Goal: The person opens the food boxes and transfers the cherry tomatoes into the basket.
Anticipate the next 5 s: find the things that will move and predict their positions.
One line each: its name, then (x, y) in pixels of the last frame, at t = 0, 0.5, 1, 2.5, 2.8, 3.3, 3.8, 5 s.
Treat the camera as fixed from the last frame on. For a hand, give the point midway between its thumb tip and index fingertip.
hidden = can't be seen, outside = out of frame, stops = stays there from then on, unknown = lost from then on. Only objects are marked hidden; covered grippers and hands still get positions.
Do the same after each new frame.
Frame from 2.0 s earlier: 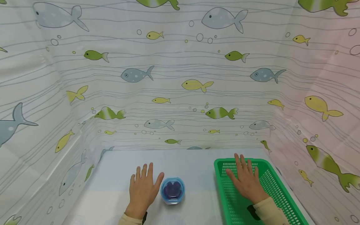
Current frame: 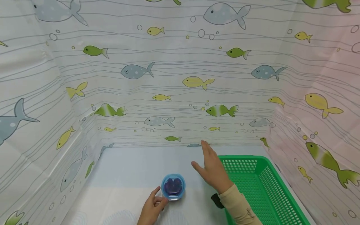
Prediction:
blue plastic lid: (173, 186) (173, 186) (173, 186) (174, 182) (175, 180) (176, 176) (176, 168) (176, 153)
right hand: (194, 153) (181, 164) (173, 182) (175, 191) (176, 185) (179, 178) (180, 169) (182, 158)

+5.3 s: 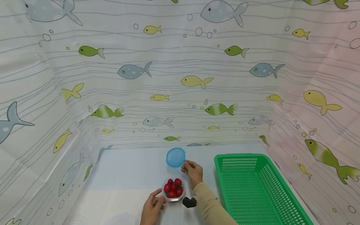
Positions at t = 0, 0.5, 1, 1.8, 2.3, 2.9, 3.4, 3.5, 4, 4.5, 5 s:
blue plastic lid: (175, 157) (176, 166) (174, 171) stops
right hand: (182, 163) (180, 170) (180, 177) (185, 167) (177, 163) (162, 176) (161, 185) (160, 186) stops

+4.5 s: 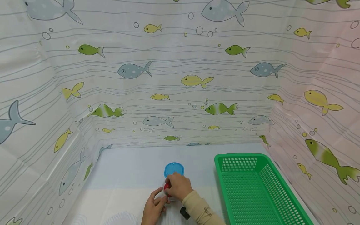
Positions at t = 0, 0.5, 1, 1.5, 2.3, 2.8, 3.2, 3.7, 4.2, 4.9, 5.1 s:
red cherry tomato: (167, 186) (167, 186) (167, 186) (167, 182) (171, 165) (179, 158) (188, 151) (198, 148) (210, 151) (227, 166) (227, 169)
right hand: (163, 188) (162, 188) (161, 189) (161, 184) (166, 167) (174, 159) (183, 152) (193, 149) (206, 152) (224, 167) (224, 171)

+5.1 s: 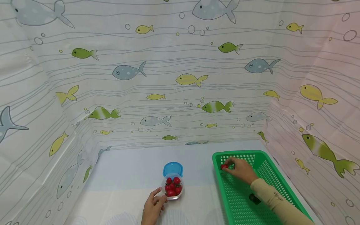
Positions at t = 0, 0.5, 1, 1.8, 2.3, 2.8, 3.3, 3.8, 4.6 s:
red cherry tomato: (224, 167) (225, 174) stops
right hand: (221, 169) (223, 176) (223, 173) (203, 157) (185, 167) (176, 171) (169, 183) (166, 192) (165, 197)

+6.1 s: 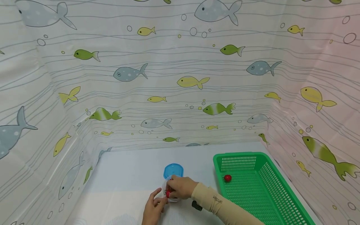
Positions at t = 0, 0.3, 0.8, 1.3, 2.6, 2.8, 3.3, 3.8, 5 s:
red cherry tomato: (169, 193) (169, 193) (170, 189) (176, 181) (200, 164) (206, 161) (219, 161) (232, 166) (237, 176)
right hand: (165, 196) (165, 195) (166, 190) (172, 183) (196, 166) (202, 163) (215, 163) (229, 168) (234, 179)

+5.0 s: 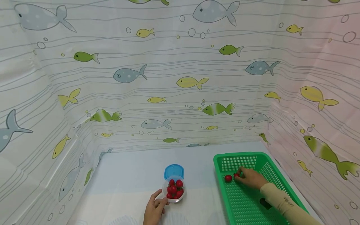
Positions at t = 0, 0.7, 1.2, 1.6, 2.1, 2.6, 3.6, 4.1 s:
right hand: (234, 179) (233, 168) (217, 160) (201, 161) (186, 166) (176, 176) (168, 192) (168, 192)

